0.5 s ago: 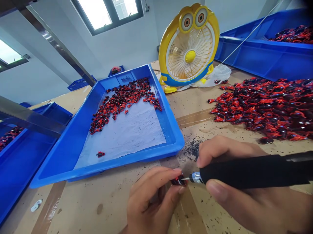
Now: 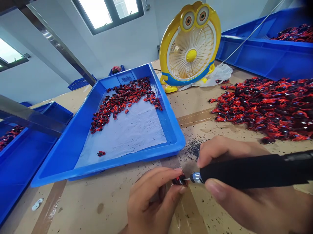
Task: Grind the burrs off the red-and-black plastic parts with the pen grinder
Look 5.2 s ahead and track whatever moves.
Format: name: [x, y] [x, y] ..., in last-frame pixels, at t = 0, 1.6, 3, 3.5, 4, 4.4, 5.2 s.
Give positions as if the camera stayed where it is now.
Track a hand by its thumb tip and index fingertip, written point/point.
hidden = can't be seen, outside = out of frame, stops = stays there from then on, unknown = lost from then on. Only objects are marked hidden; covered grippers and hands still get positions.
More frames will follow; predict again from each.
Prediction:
black pen grinder: [240, 172] outside hidden outside outside hidden hidden
red-and-black plastic part: [179, 180] [200, 150] hidden hidden hidden hidden hidden
red-and-black plastic part: hidden hidden hidden [127, 91] [183, 184] [162, 166] [179, 175]
left hand: [181, 183]/[183, 173] [199, 157]/[203, 147] [147, 101]/[143, 97] [137, 85]/[129, 89] [202, 200]/[184, 166] [166, 176]/[168, 151] [180, 180]/[187, 171]
right hand: [202, 174]/[205, 169] outside/[291, 79] unknown

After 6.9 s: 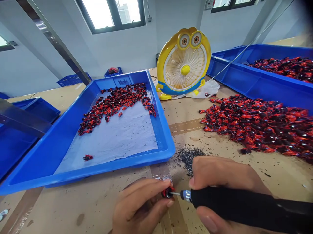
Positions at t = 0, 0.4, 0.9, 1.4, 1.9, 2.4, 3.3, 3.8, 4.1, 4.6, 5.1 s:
black pen grinder: [235, 205] [234, 205] [234, 205] [233, 204] [232, 204] [232, 202] [241, 197] [233, 200] [230, 200] stops
right hand: [192, 211]/[195, 192] [189, 207]/[195, 192] [202, 212]/[196, 198] [177, 224]/[188, 199] [196, 199]/[197, 196] [185, 196]/[195, 193] [195, 197]/[203, 187] [184, 201]/[194, 192] [186, 198]/[194, 193] [186, 197]/[193, 194] [185, 202]/[196, 198]

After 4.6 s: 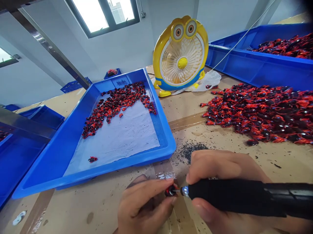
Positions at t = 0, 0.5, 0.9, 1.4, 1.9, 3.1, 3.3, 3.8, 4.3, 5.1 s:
black pen grinder: [232, 196] [230, 195] [230, 194] [230, 194] [231, 192] [232, 192] [230, 191] [229, 192] [231, 192] [239, 189]
left hand: [173, 190]/[174, 182] [177, 193]/[176, 186] [173, 196]/[174, 186] [171, 192]/[173, 183] [174, 191]/[175, 181] [174, 195]/[175, 180] [175, 197]/[177, 184] [175, 195]/[176, 182] [175, 194]/[176, 180] [176, 196]/[175, 183]
right hand: [186, 193]/[194, 190] [185, 199]/[196, 195] [183, 196]/[195, 191] [169, 218]/[181, 186] [185, 190]/[197, 189] [186, 191]/[197, 186] [186, 189]/[196, 187] [187, 187]/[194, 187] [188, 186]/[195, 186] [192, 200]/[201, 186]

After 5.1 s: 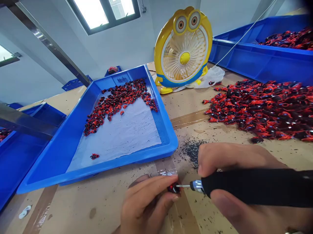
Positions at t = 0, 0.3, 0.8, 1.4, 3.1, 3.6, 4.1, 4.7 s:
black pen grinder: [247, 187] [263, 180] [266, 184] [266, 182] outside outside [278, 82] [286, 97]
left hand: [179, 193]/[178, 180] [173, 190]/[174, 177] [173, 189]/[172, 179] [166, 182]/[172, 177] [217, 100]/[212, 96] [147, 91]/[143, 88] unknown
right hand: [197, 198]/[205, 184] [240, 191]/[217, 171] unknown

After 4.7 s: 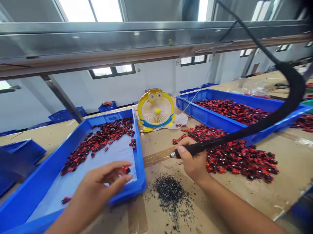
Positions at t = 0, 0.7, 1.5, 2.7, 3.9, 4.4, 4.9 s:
black pen grinder: [196, 149] [181, 185] [179, 187] [167, 201] [170, 204] [173, 204] [172, 203]
red-and-black plastic part: [125, 170] [130, 213] [134, 203] [139, 212] [143, 211] stops
left hand: [130, 172]/[129, 164] [131, 219]/[134, 197] [133, 212]/[140, 191] [142, 215]/[137, 210] [144, 214]/[142, 209] stops
right hand: [177, 145]/[177, 151] [170, 185]/[167, 182] [168, 189]/[165, 182] [146, 212]/[155, 203] [148, 207]/[153, 203] [151, 213]/[154, 205] [148, 215]/[153, 203]

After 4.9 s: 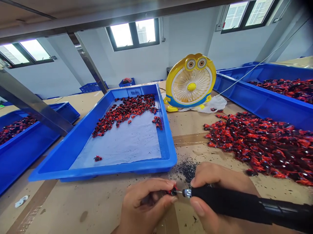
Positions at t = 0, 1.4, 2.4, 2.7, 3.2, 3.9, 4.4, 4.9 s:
black pen grinder: [225, 201] [226, 197] [228, 198] [246, 199] [222, 196] [220, 194] [219, 191] [221, 192]
left hand: [172, 195]/[173, 190] [173, 194]/[174, 188] [173, 194]/[172, 188] [174, 191]/[167, 187] [171, 192]/[171, 187] [169, 190]/[169, 187] [170, 191]/[169, 188] [168, 191]/[171, 190]
right hand: [184, 200]/[194, 191] [188, 190]/[194, 188] [192, 188]/[196, 187] [211, 192]/[207, 183] [187, 189]/[190, 186] [188, 184]/[190, 184] stops

